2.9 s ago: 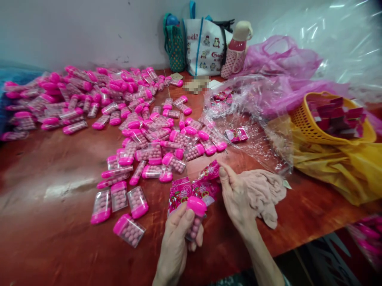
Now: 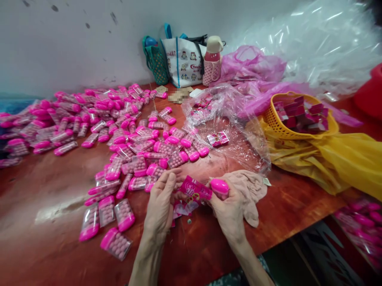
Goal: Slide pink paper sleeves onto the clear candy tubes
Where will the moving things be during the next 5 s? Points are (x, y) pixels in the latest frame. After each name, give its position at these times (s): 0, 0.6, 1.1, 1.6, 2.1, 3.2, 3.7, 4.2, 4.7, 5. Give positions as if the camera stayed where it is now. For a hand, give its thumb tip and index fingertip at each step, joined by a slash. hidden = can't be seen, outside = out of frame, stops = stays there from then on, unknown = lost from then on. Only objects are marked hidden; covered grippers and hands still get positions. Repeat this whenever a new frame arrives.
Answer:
clear candy tube with pink cap: (217, 192) (208, 194) (221, 187) (208, 200) (205, 203) (200, 207) (201, 210) (200, 204) (201, 205) (197, 205)
pink printed sleeve: (196, 190) (185, 197) (175, 204) (176, 203) (173, 203) (180, 207) (174, 204) (170, 205) (179, 206) (176, 208)
left hand: (180, 176)/(183, 174) (178, 189)/(183, 190) (172, 203)/(174, 195) (175, 201)/(176, 193) (174, 200)/(173, 195) (180, 205)/(183, 198) (174, 198)/(175, 196) (170, 197)/(170, 195) (177, 203)/(180, 197) (178, 201)/(180, 197)

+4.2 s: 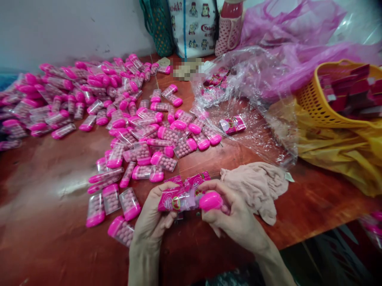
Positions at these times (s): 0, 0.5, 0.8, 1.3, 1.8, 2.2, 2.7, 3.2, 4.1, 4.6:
clear candy tube with pink cap: (214, 203) (214, 204) (210, 203) (209, 202) (200, 215) (198, 202) (189, 201) (188, 193) (189, 193) (188, 197)
pink printed sleeve: (178, 201) (188, 202) (185, 204) (185, 189) (181, 191) (174, 184) (169, 179) (171, 172) (179, 172) (176, 174)
left hand: (178, 191)/(178, 189) (186, 198)/(188, 191) (186, 195)/(188, 191) (196, 195)/(196, 186) (194, 193)/(202, 193) (189, 192)/(192, 191) (183, 190)/(192, 195) (180, 189)/(193, 185) (183, 188)/(192, 184) (175, 188)/(184, 192)
right hand: (201, 209)/(199, 196) (209, 194)/(204, 205) (197, 211)/(200, 210) (192, 215)/(194, 195) (180, 229)/(188, 224) (194, 214)/(193, 209) (193, 217)/(192, 198) (189, 202)/(185, 210) (190, 203)/(185, 205) (190, 202)/(188, 215)

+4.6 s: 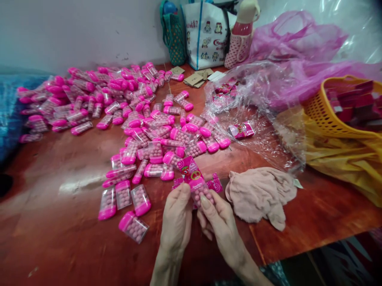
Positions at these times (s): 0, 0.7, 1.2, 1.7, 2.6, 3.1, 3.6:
clear candy tube with pink cap: (201, 194) (204, 197) (214, 206) (212, 212) (210, 205) (203, 197) (201, 197)
pink printed sleeve: (190, 172) (201, 173) (234, 188) (229, 190) (234, 191) (215, 178) (209, 185)
left hand: (190, 184)/(198, 188) (205, 192)/(210, 186) (224, 213)/(227, 207) (226, 216)/(224, 221) (215, 210)/(219, 213) (201, 201)/(207, 199) (191, 203)/(194, 186)
right hand: (203, 199)/(200, 212) (213, 195)/(217, 184) (230, 188)/(225, 190) (228, 190)/(221, 190) (211, 191)/(208, 184) (207, 197)/(202, 196) (199, 202)/(196, 197)

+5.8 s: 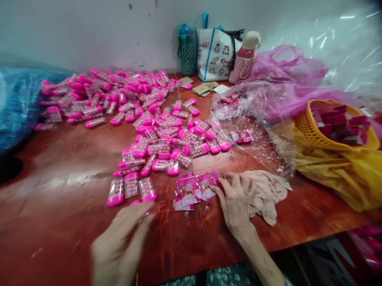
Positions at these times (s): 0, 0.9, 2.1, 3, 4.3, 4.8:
pink printed sleeve: (207, 184) (195, 189) (189, 190) (186, 198) (171, 187) (157, 176)
right hand: (215, 184)/(219, 181) (209, 197)/(204, 199) (199, 196)/(197, 209) (195, 197)/(189, 198) (187, 185)/(177, 179) (183, 163)/(183, 158)

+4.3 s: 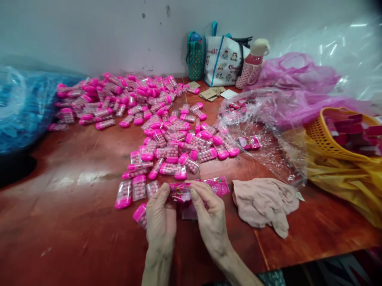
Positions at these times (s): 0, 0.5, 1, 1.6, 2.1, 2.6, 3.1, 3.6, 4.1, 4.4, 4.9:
pink printed sleeve: (181, 192) (167, 180) (166, 180) (166, 183) (173, 167) (177, 167) (183, 170) (184, 169) (219, 167) (221, 172) (221, 175)
clear candy tube with pink cap: (189, 163) (192, 162) (191, 181) (184, 191) (190, 186) (193, 185) (193, 187) (188, 188) (204, 186) stops
left hand: (168, 183)/(166, 184) (156, 171)/(153, 169) (154, 169)/(157, 179) (155, 168)/(163, 172) (175, 166)/(179, 161) (188, 174)/(191, 173) (195, 180)/(201, 177) (192, 182)/(196, 185) (204, 191)/(209, 193) (201, 189)/(204, 189) (208, 190)/(211, 194)
right hand: (197, 191)/(188, 184) (191, 167)/(192, 162) (188, 187)/(188, 185) (184, 196)/(180, 196) (188, 195)/(188, 182) (190, 193)/(187, 182) (189, 193)/(185, 195) (204, 186)/(205, 179) (214, 177)/(209, 187) (212, 184)/(202, 190) (204, 185)/(203, 192)

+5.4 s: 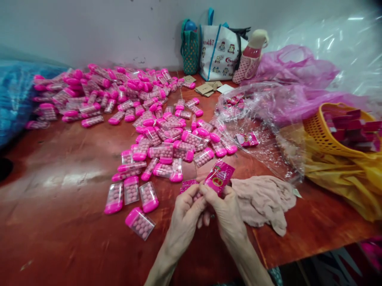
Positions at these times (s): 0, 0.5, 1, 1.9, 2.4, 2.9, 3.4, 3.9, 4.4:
pink printed sleeve: (218, 177) (208, 171) (184, 170) (179, 178) (135, 203) (79, 235) stops
clear candy tube with pink cap: (208, 191) (199, 183) (189, 187) (186, 188) (139, 214) (80, 247) stops
pink printed sleeve: (215, 184) (215, 184) (215, 184) (215, 184) (212, 191) (211, 192) (212, 189) (204, 185) (199, 190)
left hand: (209, 193)/(212, 192) (197, 186)/(198, 177) (185, 178)/(186, 179) (182, 189)/(180, 190) unknown
right hand: (202, 186)/(200, 188) (202, 185)/(196, 196) (193, 195)/(192, 189) (199, 186)/(195, 196) (219, 197)/(212, 182) (218, 183)/(215, 185) (221, 181)/(217, 186) (211, 188)/(211, 178) (207, 189)/(211, 206)

